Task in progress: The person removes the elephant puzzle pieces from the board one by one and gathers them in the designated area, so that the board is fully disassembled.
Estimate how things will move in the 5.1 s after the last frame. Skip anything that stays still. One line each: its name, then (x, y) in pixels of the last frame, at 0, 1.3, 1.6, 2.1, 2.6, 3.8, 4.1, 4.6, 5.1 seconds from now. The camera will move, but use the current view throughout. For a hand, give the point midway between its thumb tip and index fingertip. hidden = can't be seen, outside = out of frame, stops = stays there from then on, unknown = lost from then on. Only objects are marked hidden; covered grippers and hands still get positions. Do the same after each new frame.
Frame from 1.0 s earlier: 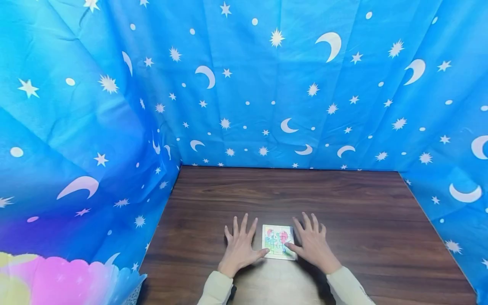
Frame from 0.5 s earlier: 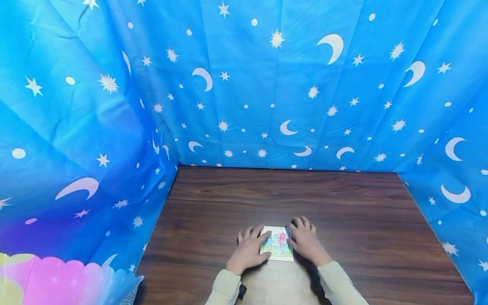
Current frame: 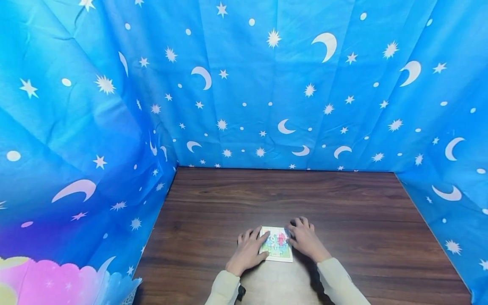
pink and white corner puzzle piece: (283, 235) (283, 235) (283, 235) (284, 234) (285, 232) (329, 233) stops
right hand: (289, 234) (290, 232) (291, 231) (291, 231) (291, 231) (336, 232) (338, 234) (314, 228) (285, 229)

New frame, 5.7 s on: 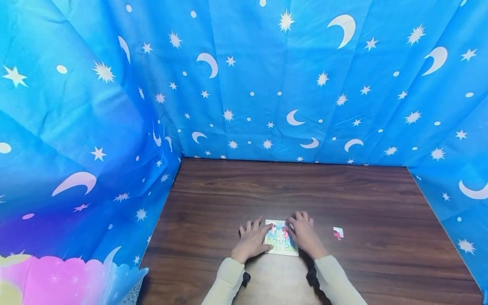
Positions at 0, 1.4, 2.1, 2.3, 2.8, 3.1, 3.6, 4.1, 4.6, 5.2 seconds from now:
blue and pink edge puzzle piece: (281, 228) (291, 223) (322, 229) (322, 228) (324, 230) stops
yellow and pink corner puzzle piece: (274, 228) (274, 228) (274, 228) (274, 228) (274, 228) (274, 228) (274, 228) (274, 228) (277, 229) (297, 224)
right hand: (288, 227) (301, 225) (332, 231) (332, 230) (315, 223) (296, 224) (278, 228) (279, 233) (282, 231) (303, 227)

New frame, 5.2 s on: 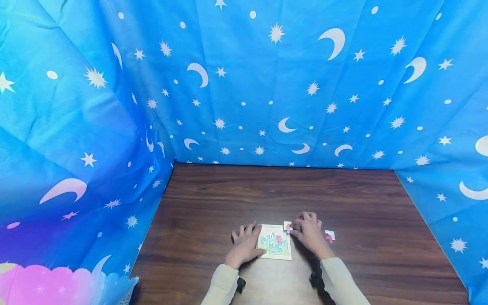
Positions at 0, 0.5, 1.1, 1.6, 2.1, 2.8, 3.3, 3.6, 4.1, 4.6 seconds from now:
red and blue edge puzzle piece: (282, 241) (282, 241) (282, 241) (282, 241) (283, 239) (290, 236) (323, 247) (331, 252) stops
right hand: (293, 229) (302, 232) (288, 240) (288, 241) (289, 239) (299, 236) (333, 247) (341, 249) (335, 242) (303, 235)

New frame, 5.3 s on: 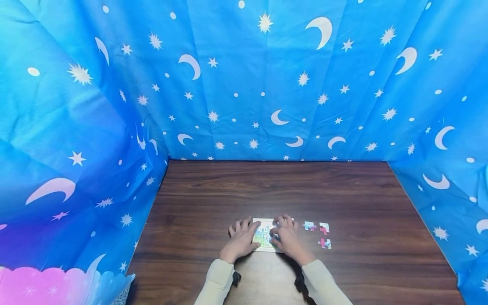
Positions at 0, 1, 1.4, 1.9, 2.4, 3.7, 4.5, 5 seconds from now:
light blue center puzzle piece: (268, 235) (268, 233) (272, 232) (291, 231) (309, 238) stops
right hand: (273, 238) (274, 237) (278, 234) (297, 235) (315, 242) (277, 233) (268, 232) (277, 230)

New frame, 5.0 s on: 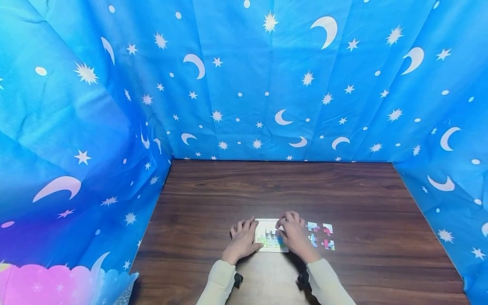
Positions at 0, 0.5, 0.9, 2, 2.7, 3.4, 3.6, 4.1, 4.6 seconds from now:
pale blue and green edge puzzle piece: (271, 232) (292, 235) (295, 238) hidden hidden hidden hidden hidden (296, 238)
blue and green corner puzzle piece: (280, 245) (280, 245) (280, 245) (280, 245) (279, 242) (278, 242) (278, 240) (293, 234) (315, 241)
right hand: (280, 230) (300, 236) (303, 239) (283, 241) (283, 242) (285, 243) (284, 241) (297, 236) (320, 245)

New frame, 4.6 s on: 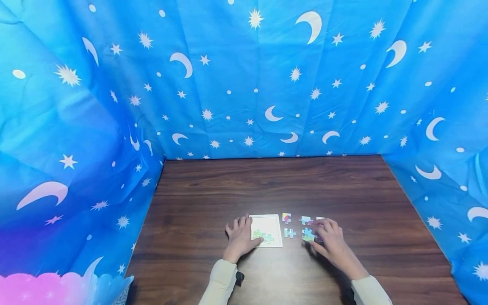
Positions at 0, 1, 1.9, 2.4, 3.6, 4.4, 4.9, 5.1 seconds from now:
blue and green corner puzzle piece: (308, 235) (326, 253) stops
green and blue edge puzzle piece: (268, 238) (268, 238) (268, 238) (268, 238) (294, 244) (304, 255) (308, 255) (309, 255)
right hand: (313, 238) (331, 251) (280, 234) (273, 237) (304, 244) (311, 251) (278, 239) (268, 237)

